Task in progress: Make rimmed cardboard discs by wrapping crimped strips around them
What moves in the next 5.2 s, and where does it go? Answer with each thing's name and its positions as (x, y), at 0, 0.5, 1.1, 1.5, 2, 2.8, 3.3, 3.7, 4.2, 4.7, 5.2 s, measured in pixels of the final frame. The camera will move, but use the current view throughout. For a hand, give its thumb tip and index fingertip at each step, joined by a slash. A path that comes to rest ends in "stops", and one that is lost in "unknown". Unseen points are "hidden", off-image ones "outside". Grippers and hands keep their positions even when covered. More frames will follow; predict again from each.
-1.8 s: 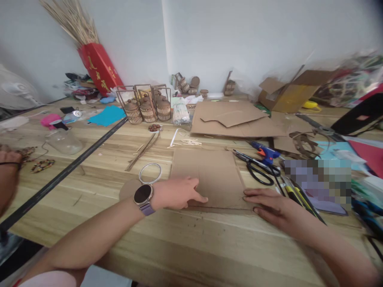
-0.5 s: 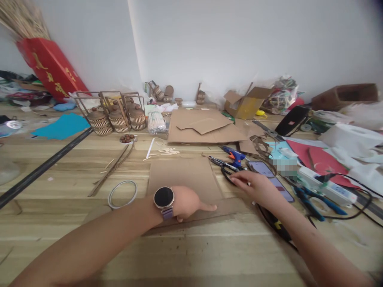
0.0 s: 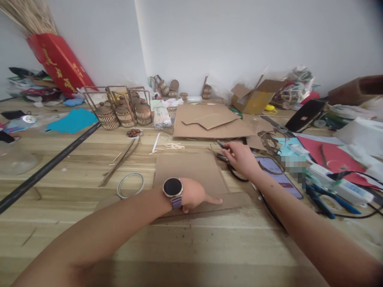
long cardboard strip: (206, 204) (208, 203) (199, 205) stops
black and clear pen: (224, 147) (273, 204) (248, 211) (246, 211) (245, 211) (244, 211) stops
left hand: (183, 208)/(219, 203) (186, 207)/(218, 201) (167, 210)/(185, 207) (166, 210)/(183, 207) (165, 210)/(183, 207) (171, 208)/(183, 209) (174, 213)/(186, 207) (174, 211)/(193, 207) (175, 211)/(197, 206) (175, 211)/(200, 207) (174, 212)/(202, 207)
right hand: (223, 150)/(223, 149) (237, 191)/(244, 186) (227, 204)/(232, 204) (227, 204)/(232, 205) (228, 203)/(231, 206) (228, 204)/(230, 206) stops

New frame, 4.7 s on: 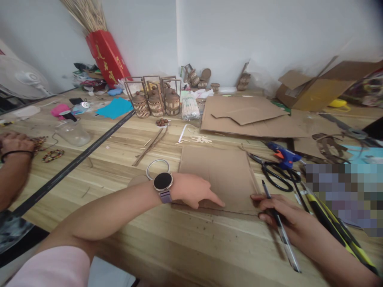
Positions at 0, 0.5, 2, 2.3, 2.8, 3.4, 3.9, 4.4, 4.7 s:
black and clear pen: (280, 226) (278, 224) (266, 234) (262, 235) (304, 243) (343, 244) (262, 231) (305, 236) (362, 253)
left hand: (198, 203)/(225, 206) (196, 204)/(227, 207) (198, 201)/(244, 205) stops
right hand: (260, 213)/(259, 214) (260, 214)/(258, 213) (225, 216)/(224, 220) (222, 216)/(221, 220) (250, 222)/(247, 222) (296, 225)/(299, 232) (224, 215)/(224, 220) (254, 218)/(253, 221) (298, 226)/(298, 230)

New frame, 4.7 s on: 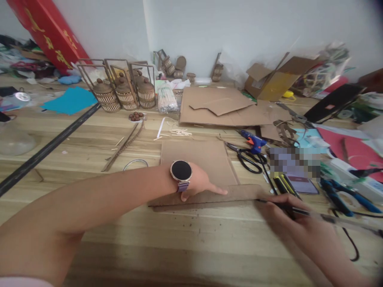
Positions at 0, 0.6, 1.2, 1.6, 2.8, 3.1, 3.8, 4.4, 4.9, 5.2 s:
long cardboard strip: (209, 196) (207, 196) (204, 197) (201, 196) (199, 196) (200, 197) (204, 197) (202, 197) (204, 197) (199, 197)
black and clear pen: (311, 215) (265, 223) (223, 228) (190, 218) (179, 223) (198, 218) (220, 223) (181, 218) (233, 216) (268, 208)
left hand: (180, 198)/(225, 193) (180, 198)/(213, 194) (166, 199)/(197, 195) (167, 194)/(196, 197) (166, 195)/(195, 198) (166, 199)/(193, 200) (167, 199)/(196, 196) (166, 194)/(196, 197) (167, 200)/(196, 196) (166, 201)/(196, 196)
right hand: (268, 203)/(268, 205) (238, 205)/(230, 192) (185, 217)/(185, 220) (164, 211)/(163, 211) (161, 211)/(158, 211) (174, 208)/(174, 211) (188, 211)/(189, 214) (160, 210)/(158, 212) (203, 205)/(205, 212) (241, 192)/(236, 189)

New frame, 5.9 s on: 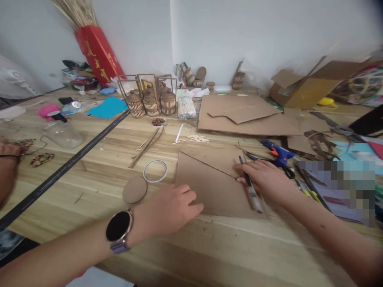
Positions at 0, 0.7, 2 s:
black and clear pen: (250, 185) (224, 160) (224, 160)
yellow and black utility knife: (304, 187) (304, 187) (381, 234)
left hand: (190, 211)/(196, 209) (204, 216)/(211, 211) (196, 213)/(209, 211)
right hand: (239, 177)/(237, 172) (249, 176)/(239, 172) (341, 213)/(351, 229)

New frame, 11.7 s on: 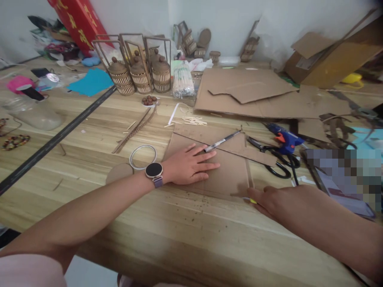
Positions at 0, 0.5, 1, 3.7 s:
yellow and black utility knife: hidden hidden (292, 203) (245, 204)
left hand: (208, 177)/(218, 165) (207, 177)/(218, 165) (208, 175)/(218, 165) (198, 153)/(202, 152)

